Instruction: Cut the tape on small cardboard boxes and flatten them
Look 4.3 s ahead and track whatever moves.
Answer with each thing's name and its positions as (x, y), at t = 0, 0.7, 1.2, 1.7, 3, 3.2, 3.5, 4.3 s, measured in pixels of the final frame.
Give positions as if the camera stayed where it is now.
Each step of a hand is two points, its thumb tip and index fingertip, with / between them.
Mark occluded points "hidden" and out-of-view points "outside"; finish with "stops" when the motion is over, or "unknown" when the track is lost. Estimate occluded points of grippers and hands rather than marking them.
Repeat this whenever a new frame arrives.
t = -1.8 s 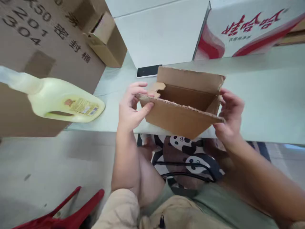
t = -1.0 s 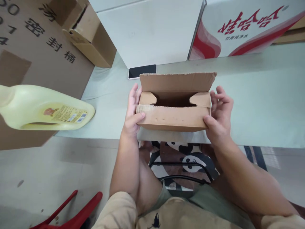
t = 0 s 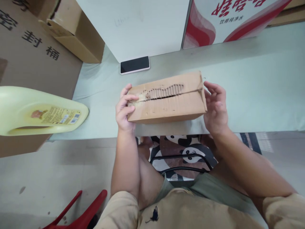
small cardboard box with torn seam: (167, 99) (171, 70) (167, 91) (159, 98) (199, 128) (197, 130) stops
white utility knife: hidden hidden (200, 91) (199, 95) (253, 104) (243, 122) (213, 123) (229, 134)
left hand: (130, 105)/(136, 101) (144, 97)/(152, 98) (138, 101)/(131, 82) (149, 107)/(152, 94) (176, 120)/(174, 106) (175, 120)/(174, 106) (174, 120)/(173, 106) (173, 119)/(173, 106)
right hand: (210, 100)/(205, 84) (196, 120)/(183, 97) (190, 125)/(181, 121) (197, 106)/(201, 95) (276, 98)/(242, 91) (207, 117)/(207, 114) (198, 118)/(191, 114) (203, 121)/(200, 124)

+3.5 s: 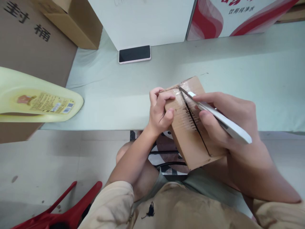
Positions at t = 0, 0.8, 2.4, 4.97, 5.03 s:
small cardboard box with torn seam: (193, 126) (193, 125) (182, 87) (166, 84) (174, 84)
white utility knife: (217, 116) (232, 127) hidden hidden hidden
right hand: (200, 111)/(192, 107) (204, 115)/(201, 118) (237, 102)/(205, 89) (206, 100)/(199, 102) (216, 95)/(210, 98)

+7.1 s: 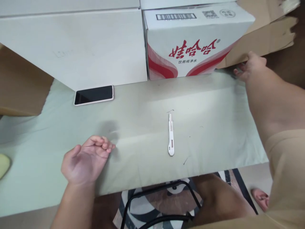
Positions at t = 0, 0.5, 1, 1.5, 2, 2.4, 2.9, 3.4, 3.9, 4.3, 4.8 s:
small cardboard box with torn seam: (264, 35) (242, 48) (242, 48) hidden hidden hidden hidden hidden hidden hidden hidden
small cardboard box with clear tape patches: (21, 86) (21, 86) (21, 86) (21, 86) (18, 86) (106, 155) (108, 160) (112, 149) (120, 142) (126, 146) (117, 144)
left hand: (78, 145)/(99, 144) (80, 150)/(103, 147) (43, 165)/(72, 159) outside outside outside outside outside (23, 175)/(40, 155) (60, 166)/(74, 141) (43, 164)/(63, 142)
right hand: (249, 56)/(248, 53) (221, 75)/(224, 73) (214, 97)/(218, 100) (20, 127)/(28, 119) outside outside outside (144, 196)/(121, 190) (137, 183)/(154, 162) (136, 211)/(126, 186) (152, 167)/(149, 147)

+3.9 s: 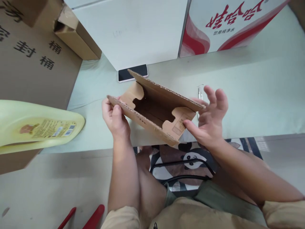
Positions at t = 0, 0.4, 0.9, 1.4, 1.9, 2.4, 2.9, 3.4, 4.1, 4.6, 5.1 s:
small cardboard box with clear tape patches: (153, 109) (157, 114) (149, 114) (168, 97) (167, 105) (167, 105) (168, 105) (168, 105) (171, 102) stops
white utility knife: (200, 97) (200, 97) (200, 97) (200, 97) (200, 97) (208, 103) (222, 103) (255, 129) (208, 128) (203, 127) (207, 128)
left hand: (118, 105)/(117, 101) (132, 106)/(134, 95) (120, 106)/(126, 96) (148, 107)/(156, 109) (160, 114)/(160, 101) (158, 113)/(160, 101) (160, 112)/(162, 100) (159, 112)/(161, 100) (163, 110)/(165, 98) stops
right hand: (184, 121)/(209, 90) (184, 135)/(176, 121) (191, 115)/(183, 109) (198, 140)/(182, 118) (198, 111)/(191, 106) (211, 110)/(202, 104) (212, 115)/(214, 105) (248, 129)/(218, 118) (202, 127)/(193, 124) (200, 128)/(193, 126) (200, 127)/(189, 123)

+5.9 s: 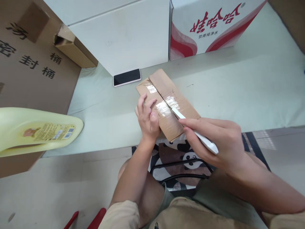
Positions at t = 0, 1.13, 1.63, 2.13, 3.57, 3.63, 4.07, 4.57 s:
small cardboard box with clear tape patches: (167, 104) (167, 105) (168, 104) (168, 104) (155, 105) (154, 105) (157, 98) (158, 97)
white utility knife: (194, 130) (199, 134) (248, 161) hidden (194, 98) (192, 99) (193, 96) (193, 96)
left hand: (152, 113)/(155, 101) (152, 113)/(155, 101) (152, 113)/(155, 100) (153, 113)/(155, 101) (137, 111)/(140, 100) (135, 111)/(138, 100) (131, 105)/(134, 101) (136, 103)/(137, 104)
right hand: (185, 126)/(176, 125) (194, 131)/(183, 133) (218, 141)/(206, 147) unknown

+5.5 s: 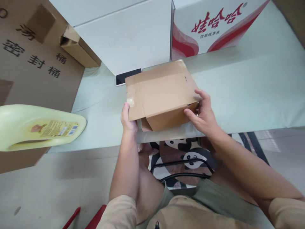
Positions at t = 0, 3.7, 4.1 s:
small cardboard box with clear tape patches: (162, 95) (163, 108) (154, 95)
right hand: (184, 110)/(192, 91) (208, 94)/(200, 96) (205, 94)/(205, 88)

